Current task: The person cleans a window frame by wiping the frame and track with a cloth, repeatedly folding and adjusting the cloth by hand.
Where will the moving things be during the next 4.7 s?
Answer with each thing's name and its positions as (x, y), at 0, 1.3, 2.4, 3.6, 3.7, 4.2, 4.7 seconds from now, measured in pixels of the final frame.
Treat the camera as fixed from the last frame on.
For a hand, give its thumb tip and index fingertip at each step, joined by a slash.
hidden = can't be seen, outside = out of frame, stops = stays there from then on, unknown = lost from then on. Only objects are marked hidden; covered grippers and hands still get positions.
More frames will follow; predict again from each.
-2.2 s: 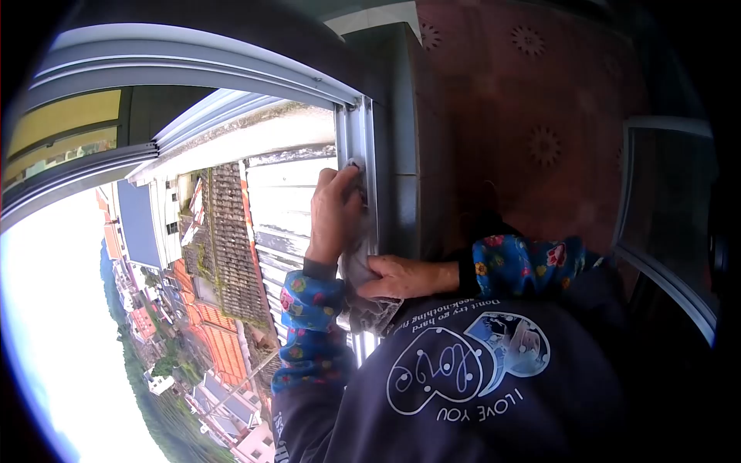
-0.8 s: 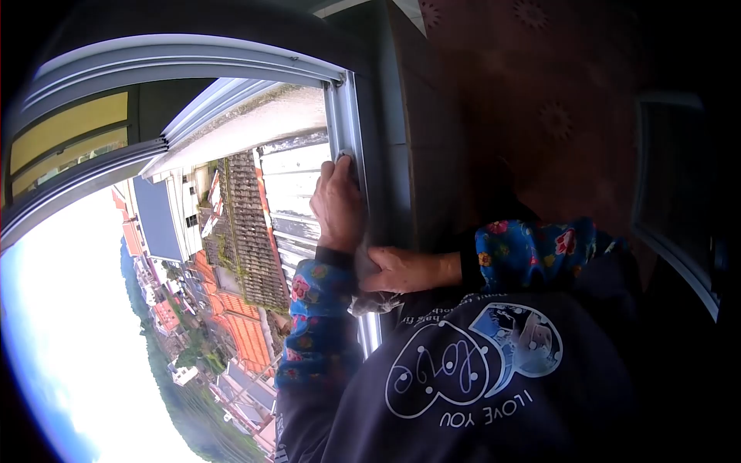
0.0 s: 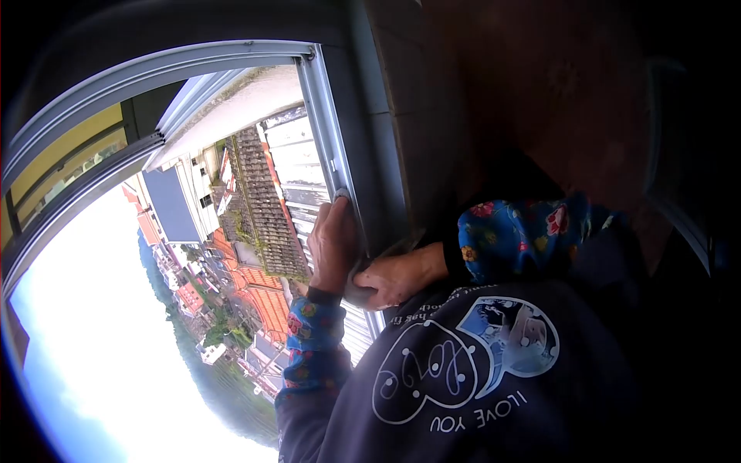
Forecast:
grey cleaning cloth: (361, 278) (353, 297) (289, 362) (350, 344) (348, 351) (345, 369) (337, 372)
left hand: (346, 214)/(347, 200) (326, 265)/(318, 251) (196, 390)/(187, 397) (350, 312)/(351, 289) (355, 317)/(353, 294) (384, 335)/(380, 315) (357, 351)/(358, 354)
right hand: (364, 311)/(368, 299) (379, 324)/(371, 314) (227, 362)/(212, 337) (322, 372)/(323, 373) (322, 380)/(322, 382) (304, 398)/(305, 399) (299, 413)/(301, 413)

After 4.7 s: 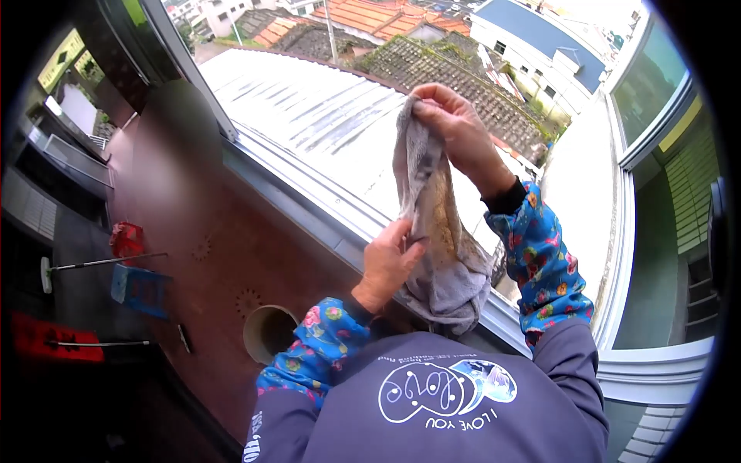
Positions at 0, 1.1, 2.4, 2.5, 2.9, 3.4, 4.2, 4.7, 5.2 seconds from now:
grey cleaning cloth: (438, 226) (497, 286) (403, 184) (374, 170) (311, 158) (310, 167) (333, 190) (399, 229) (477, 296)
left hand: (425, 243)/(413, 232) (517, 222)/(513, 227) (413, 203)/(446, 211) (391, 189)/(425, 198) (281, 145)/(312, 130) (279, 154)/(304, 135) (302, 164)/(325, 149) (406, 216)/(435, 209) (497, 283)/(518, 300)
right hand: (416, 104)/(408, 100) (508, 251)/(509, 241) (380, 141)/(375, 122) (338, 124)/(332, 113) (262, 139)/(257, 130) (263, 153)/(263, 153) (271, 162)/(268, 161) (348, 213)/(344, 212) (437, 275)/(431, 271)

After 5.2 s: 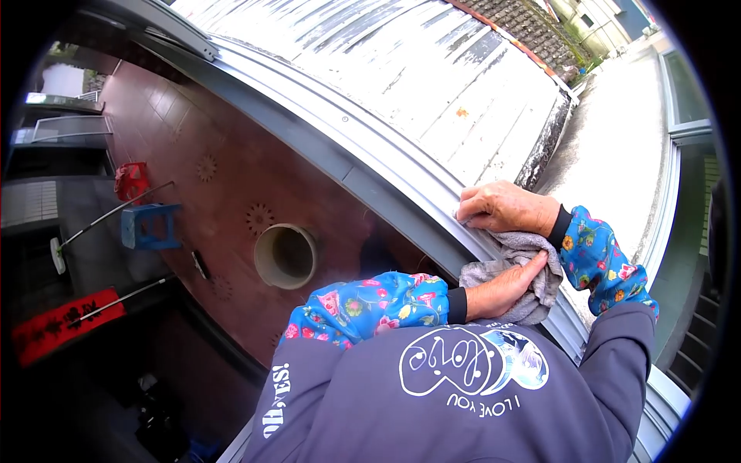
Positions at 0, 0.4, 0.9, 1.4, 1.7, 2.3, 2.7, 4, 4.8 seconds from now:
grey cleaning cloth: (518, 260) (452, 170) (337, 91) (303, 81) (318, 88) (360, 118) (409, 169) (399, 150) (412, 186)
left hand: (543, 251)/(558, 271) (485, 186)/(511, 195) (339, 84)/(370, 73) (288, 70)/(309, 56) (287, 70)/(309, 56) (363, 91)/(401, 76) (434, 163)/(459, 171) (429, 135)/(463, 134) (439, 181)/(466, 187)
right hand: (474, 226)/(468, 219) (401, 98)/(394, 104) (284, 57)/(286, 60) (251, 61)/(244, 54) (264, 71)/(253, 60) (321, 97)/(302, 89) (366, 126)/(350, 119) (359, 128)/(332, 109) (367, 140)/(356, 123)

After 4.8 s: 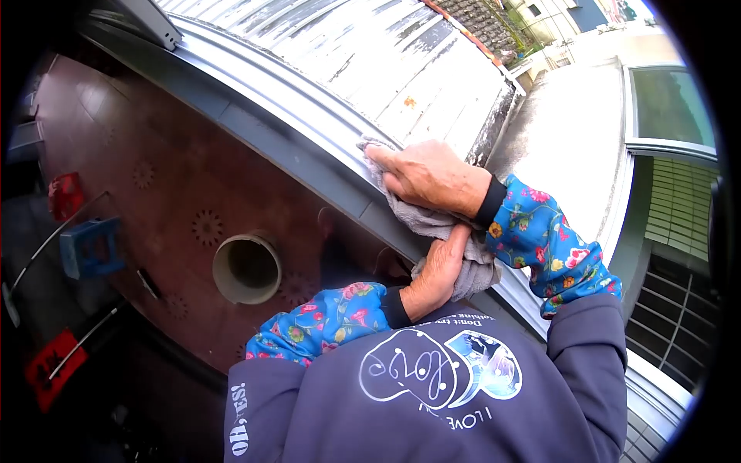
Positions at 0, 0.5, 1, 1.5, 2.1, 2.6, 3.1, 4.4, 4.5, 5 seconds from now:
grey cleaning cloth: (438, 226) (424, 219) (439, 221) (494, 214) (503, 241) (486, 265) (437, 218) (419, 182) (413, 176) (377, 201)
left hand: (463, 221)/(480, 223) (445, 216)/(467, 218) (463, 244)/(470, 251) (470, 254)/(474, 228) (474, 233)/(486, 217) (477, 240)/(488, 233) (407, 210)/(414, 198) (286, 58)/(292, 53) stops
right hand: (390, 174)/(374, 151) (382, 162)/(369, 141) (447, 177)/(428, 154) (528, 170)/(518, 141) (547, 221)/(548, 205) (520, 273)/(530, 269) (436, 220)/(439, 217) (344, 132)/(347, 122) (334, 126)/(338, 117) (340, 130)/(344, 122)

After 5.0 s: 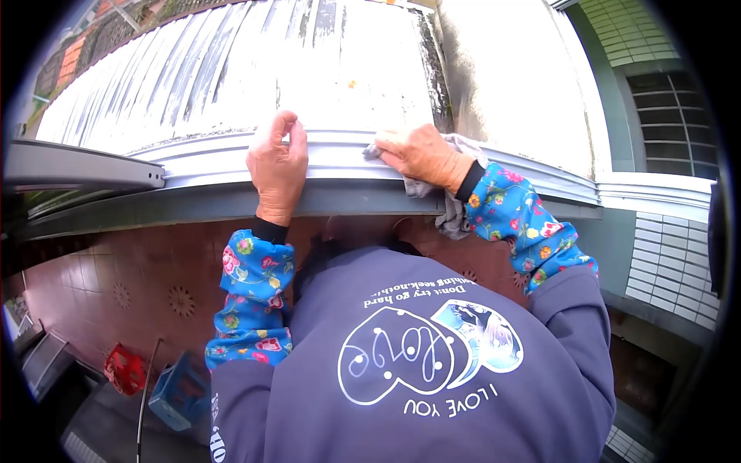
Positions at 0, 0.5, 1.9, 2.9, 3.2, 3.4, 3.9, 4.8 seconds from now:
grey cleaning cloth: (449, 191) (470, 199) (478, 203) (511, 197) (505, 154) (502, 176) (411, 139) (517, 198)
left hand: (296, 126)/(293, 120) (301, 125)/(297, 118) (286, 123)/(285, 117) (281, 134)/(289, 118) (282, 133)/(293, 118) (281, 135)/(292, 119) (272, 125)/(268, 106) (275, 128)/(277, 116)
right hand: (382, 155)/(379, 147) (427, 156)/(428, 153) (474, 160)/(474, 158) (512, 179)/(510, 172) (463, 170)/(460, 163) (504, 173)/(498, 166) (337, 152)/(338, 147) (517, 171)/(512, 172)

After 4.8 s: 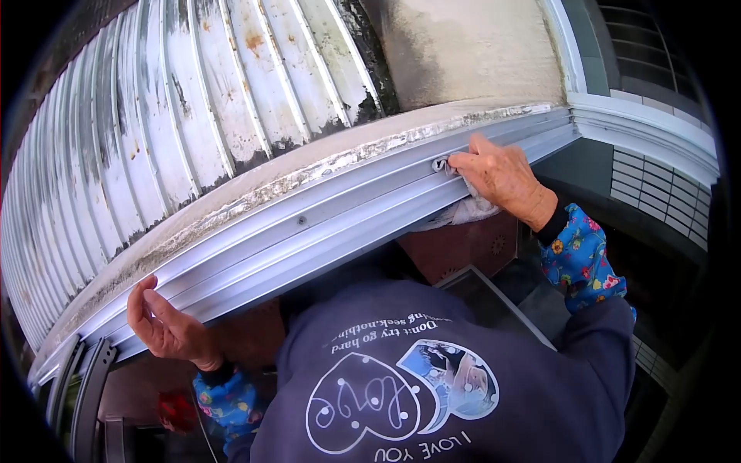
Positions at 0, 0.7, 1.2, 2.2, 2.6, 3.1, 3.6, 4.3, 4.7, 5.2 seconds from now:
grey cleaning cloth: (467, 206) (504, 185) (506, 173) (417, 211) (475, 203) (534, 176) (590, 214) (606, 207) (607, 189) (631, 167)
left hand: (146, 297)/(138, 282) (211, 249)/(202, 229) (215, 246)/(210, 229) (226, 254)/(222, 239) (220, 254)/(215, 236) (297, 210)/(303, 188) (543, 213)/(552, 198) (568, 211)/(565, 208) (663, 140)/(654, 117) unknown
right hand: (464, 165)/(457, 165) (500, 152)/(492, 152) (450, 175)/(448, 172) (319, 226)/(320, 225) (466, 165)/(462, 159) (539, 140)/(533, 137) (622, 192)/(618, 179) (632, 211)/(631, 197) (580, 208)/(575, 203) (541, 216)/(540, 206)

